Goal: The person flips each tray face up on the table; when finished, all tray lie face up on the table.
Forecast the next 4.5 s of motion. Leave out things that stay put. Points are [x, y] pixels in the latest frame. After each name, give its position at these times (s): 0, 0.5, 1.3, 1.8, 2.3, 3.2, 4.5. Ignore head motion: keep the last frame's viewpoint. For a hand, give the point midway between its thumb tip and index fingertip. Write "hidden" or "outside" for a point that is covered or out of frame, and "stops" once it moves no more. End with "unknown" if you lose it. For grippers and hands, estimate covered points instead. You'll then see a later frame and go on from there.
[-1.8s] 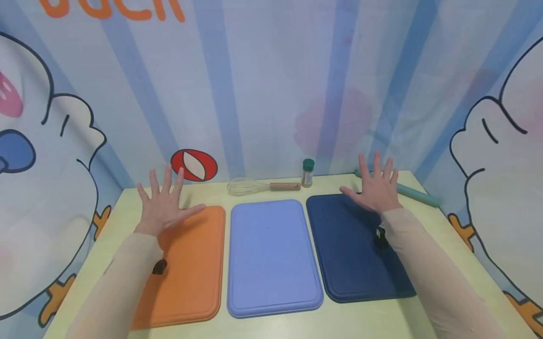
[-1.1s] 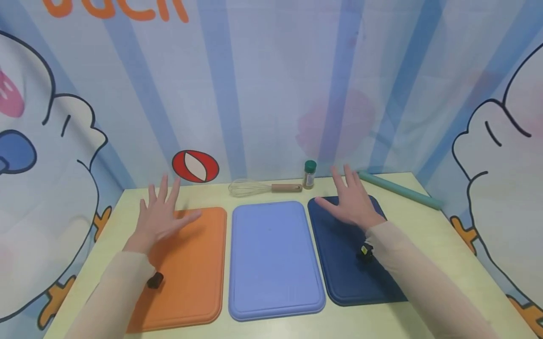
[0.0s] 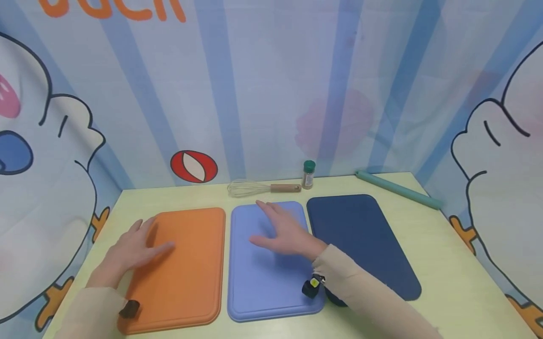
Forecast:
right hand: [255, 214] [234, 231] [214, 251] [209, 260] stops

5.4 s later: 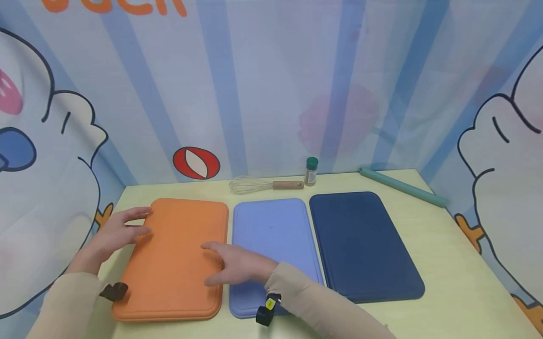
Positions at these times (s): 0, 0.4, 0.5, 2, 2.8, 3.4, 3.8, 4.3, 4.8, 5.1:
orange tray: [179, 256] [178, 256] [178, 256] [180, 252] [182, 251] [184, 250] [186, 249] [189, 248] [192, 248] [194, 249]
left hand: [162, 215] [161, 216] [159, 216] [159, 207] [165, 201] [168, 199] [172, 198] [177, 195] [183, 193] [188, 192]
right hand: [207, 256] [205, 250] [202, 248] [143, 254] [136, 254] [137, 257] [144, 256] [154, 252] [162, 251] [169, 250]

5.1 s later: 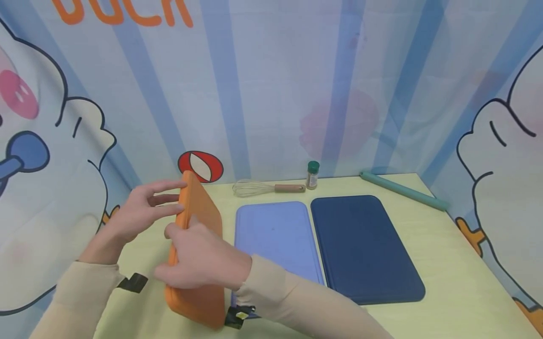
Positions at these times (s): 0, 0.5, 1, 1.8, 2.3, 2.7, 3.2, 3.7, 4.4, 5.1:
orange tray: [198, 248] [199, 248] [195, 248] [195, 238] [193, 243] [198, 238] [202, 233] [208, 230] stops
left hand: [192, 193] [199, 189] [205, 189] [216, 182] [206, 187] [183, 201] [175, 227] [183, 240] [179, 239] [176, 238]
right hand: [173, 249] [181, 242] [191, 239] [204, 229] [210, 227] [220, 223] [230, 219] [240, 218] [246, 225] [247, 231]

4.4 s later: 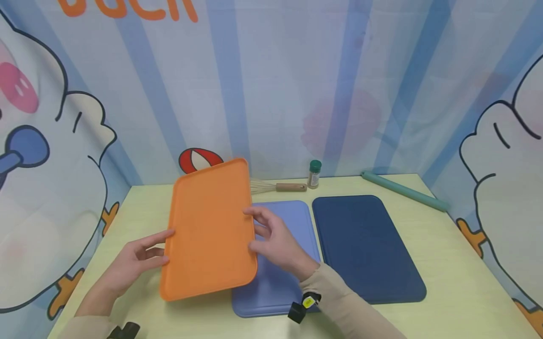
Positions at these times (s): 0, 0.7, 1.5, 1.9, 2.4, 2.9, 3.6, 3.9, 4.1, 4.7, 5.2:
orange tray: [210, 229] [208, 231] [201, 235] [198, 238] [191, 244] [188, 247] [186, 250] [186, 251] stops
left hand: [180, 237] [176, 236] [170, 237] [167, 238] [163, 243] [160, 246] [159, 249] stops
right hand: [248, 224] [249, 230] [243, 240] [238, 245] [233, 250] [230, 255] [227, 258] [226, 262] stops

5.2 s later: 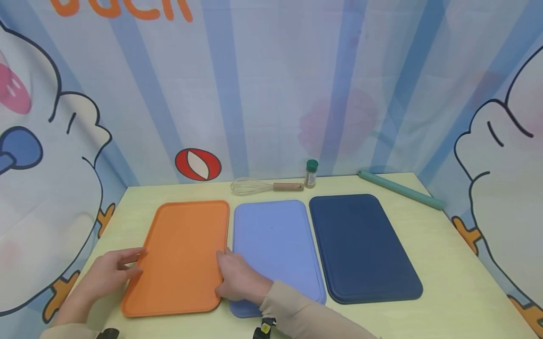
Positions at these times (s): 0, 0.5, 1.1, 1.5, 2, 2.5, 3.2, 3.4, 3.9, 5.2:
left hand: [155, 252] [157, 252] [172, 242] [194, 242] [217, 239] [235, 234] [247, 226] [248, 225] [250, 224] [255, 224]
right hand: [221, 264] [220, 264] [226, 254] [241, 246] [266, 235] [287, 230] [298, 237] [298, 239] [298, 246] [297, 247]

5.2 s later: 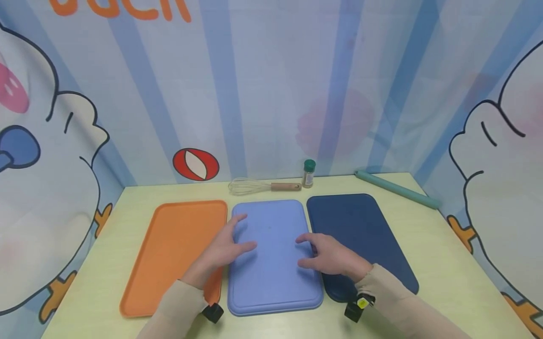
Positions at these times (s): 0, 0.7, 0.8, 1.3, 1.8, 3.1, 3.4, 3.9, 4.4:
light blue tray: [272, 255] [272, 253] [272, 252] [271, 249] [269, 248] [263, 244] [261, 242] [259, 239] [258, 236]
left hand: [253, 224] [251, 221] [249, 220] [243, 217] [237, 218] [231, 210] [231, 206] [233, 200] [236, 195]
right hand: [295, 246] [294, 247] [294, 247] [295, 246] [294, 246] [292, 247] [289, 247] [286, 245] [282, 244]

